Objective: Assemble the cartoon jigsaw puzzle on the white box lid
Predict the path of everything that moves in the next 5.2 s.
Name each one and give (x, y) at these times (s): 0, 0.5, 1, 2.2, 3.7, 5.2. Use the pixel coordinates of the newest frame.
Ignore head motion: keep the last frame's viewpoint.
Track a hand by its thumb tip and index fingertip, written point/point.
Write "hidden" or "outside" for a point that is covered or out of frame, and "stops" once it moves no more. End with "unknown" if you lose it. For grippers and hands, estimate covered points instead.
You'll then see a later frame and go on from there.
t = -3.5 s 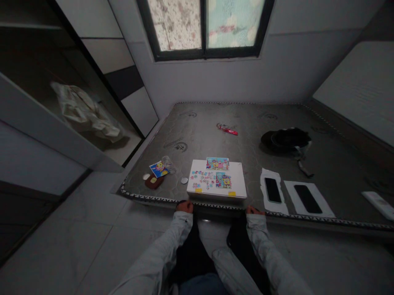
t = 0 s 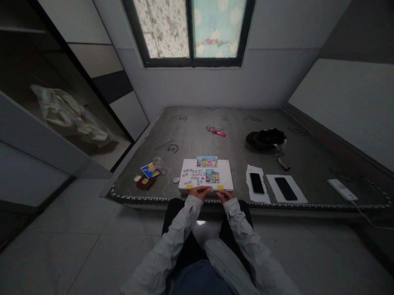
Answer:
small jigsaw puzzle piece: (211, 189) (215, 190) (217, 195) (212, 201) stops
left hand: (210, 188)/(209, 187) (214, 191)/(213, 190) (214, 196)/(215, 193) (210, 204)/(212, 200) stops
right hand: (217, 193)/(217, 195) (215, 190)/(216, 192) (217, 195)/(217, 197) (212, 202)/(212, 201) (214, 202)/(214, 202) (216, 200)/(214, 200)

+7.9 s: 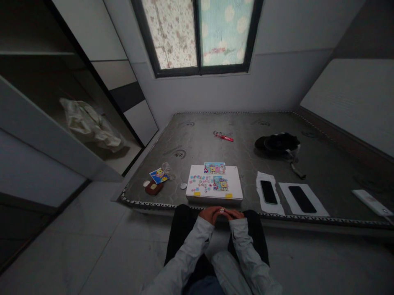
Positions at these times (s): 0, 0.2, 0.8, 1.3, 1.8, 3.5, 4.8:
small jigsaw puzzle piece: (222, 211) (222, 211) (223, 211) (225, 213) (223, 212) (224, 210) (193, 184)
left hand: (219, 212)/(222, 209) (218, 212)/(221, 209) (220, 214)/(222, 212) (222, 214)/(225, 211) (221, 213)/(224, 210) (221, 212)/(223, 208) (193, 185)/(190, 184)
right hand: (223, 212)/(222, 210) (223, 212)/(222, 210) (223, 212)/(223, 212) (227, 214)/(225, 213) (225, 214)/(223, 211) (224, 212)/(224, 208) (244, 218)/(242, 223)

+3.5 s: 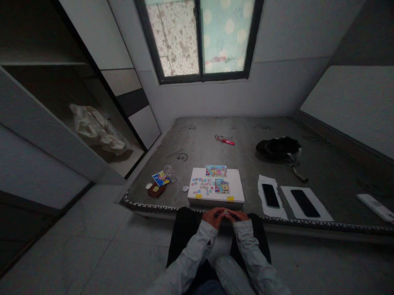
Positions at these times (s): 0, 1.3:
small jigsaw puzzle piece: (226, 212) (194, 187)
left hand: (222, 214)/(224, 210) (195, 187)/(192, 186)
right hand: (226, 214)/(226, 210) (246, 221)/(244, 226)

